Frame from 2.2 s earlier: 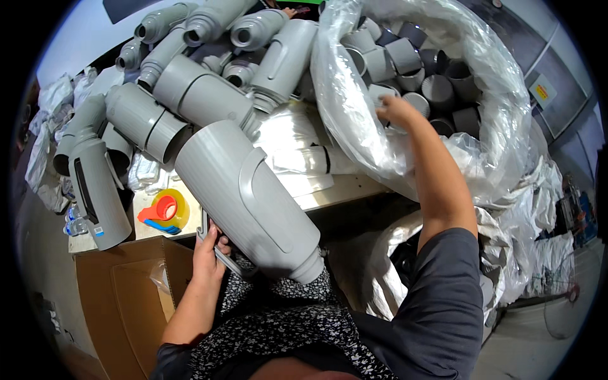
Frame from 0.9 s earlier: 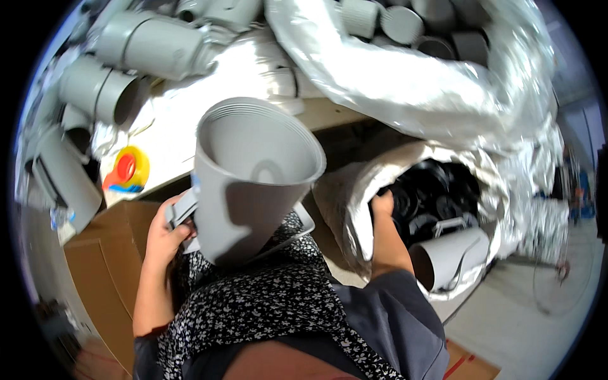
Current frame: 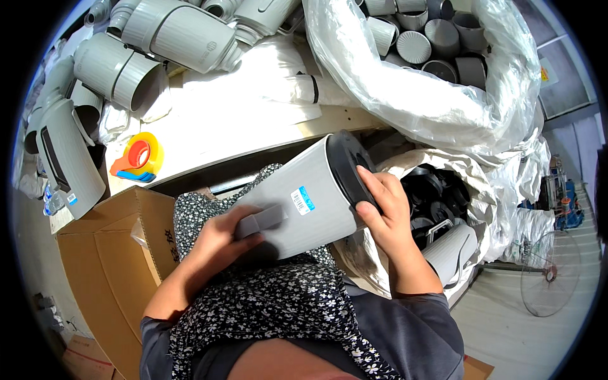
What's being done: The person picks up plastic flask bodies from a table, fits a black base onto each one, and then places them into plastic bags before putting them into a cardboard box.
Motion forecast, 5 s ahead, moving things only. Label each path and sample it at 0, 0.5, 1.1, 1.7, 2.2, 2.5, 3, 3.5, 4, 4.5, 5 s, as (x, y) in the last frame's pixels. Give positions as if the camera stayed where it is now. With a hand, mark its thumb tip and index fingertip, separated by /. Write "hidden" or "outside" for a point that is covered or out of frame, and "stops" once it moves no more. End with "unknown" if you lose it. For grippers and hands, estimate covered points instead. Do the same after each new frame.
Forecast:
grey plastic flask body: (295, 204) (288, 190) (278, 189) (283, 199) (279, 202) (281, 201) (287, 217) (292, 203) (271, 195) (265, 192) (258, 211)
black round flask base: (353, 171) (335, 144) (313, 135) (329, 157) (323, 164) (327, 161) (346, 192) (348, 168) (303, 135) (313, 128) (307, 185)
left hand: (261, 241)/(255, 211) (253, 237)/(251, 215) (232, 233)/(227, 211) (233, 230)/(230, 216) (229, 231)/(229, 217) (234, 225)/(229, 215) (248, 229)/(243, 217) (246, 219)/(239, 210) (219, 203)/(218, 194) (198, 188)/(196, 175) (210, 194)/(241, 165)
right hand: (356, 208)/(362, 170) (354, 176)/(353, 146) (400, 119)/(350, 75) (345, 104)/(322, 91) (332, 99)/(314, 107) (356, 78)/(321, 71) (342, 111)/(298, 130) (357, 111)/(317, 114) (340, 152)/(322, 135) (352, 125)/(328, 130) (312, 97)/(305, 106)

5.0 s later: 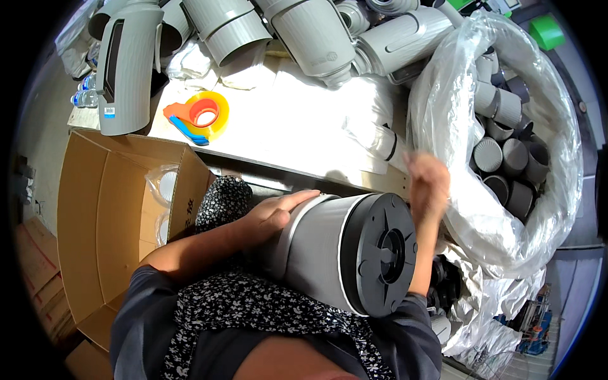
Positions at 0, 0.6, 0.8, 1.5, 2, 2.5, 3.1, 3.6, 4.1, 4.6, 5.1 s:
grey plastic flask body: (315, 247) (312, 244) (312, 244) (312, 244) (263, 179) (124, 240) (149, 251) (132, 244) hidden hidden hidden
grey ribbed flask cap: hidden hidden hidden hidden hidden (131, 297) (140, 256) (127, 251) hidden hidden hidden
clear plastic bag: (347, 128) (326, 118) (330, 122) (329, 171) (263, 167) (126, 250) (147, 252) (131, 245) hidden hidden hidden
grey plastic flask body: (309, 33) (309, 33) (309, 33) (309, 33) (309, 33) (309, 33) (309, 33) (312, 60) (282, 179) (267, 162) (310, 141)
grey ribbed flask cap: (479, 143) (479, 143) (479, 143) (479, 143) (479, 143) (479, 143) (479, 143) (479, 143) (479, 143) (481, 131) (287, 251)
left hand: (287, 213)/(313, 191) (297, 199)/(301, 172) (305, 156)/(290, 122) (256, 181)/(253, 178) (248, 216)/(243, 185) (109, 249)/(103, 242) (165, 254)/(165, 253) (176, 190)/(175, 176) (232, 173)/(235, 175) (203, 163)/(213, 171) (218, 144)/(228, 143)
right hand: (415, 177)/(404, 180) (357, 129)/(346, 141) (360, 137)/(345, 145) (353, 264)/(355, 245) (251, 277)/(240, 267) (266, 244)/(262, 237) (339, 150)/(346, 137) (345, 140)/(353, 130) (461, 164)/(471, 148) (475, 143)/(502, 132) (295, 273)/(306, 239)

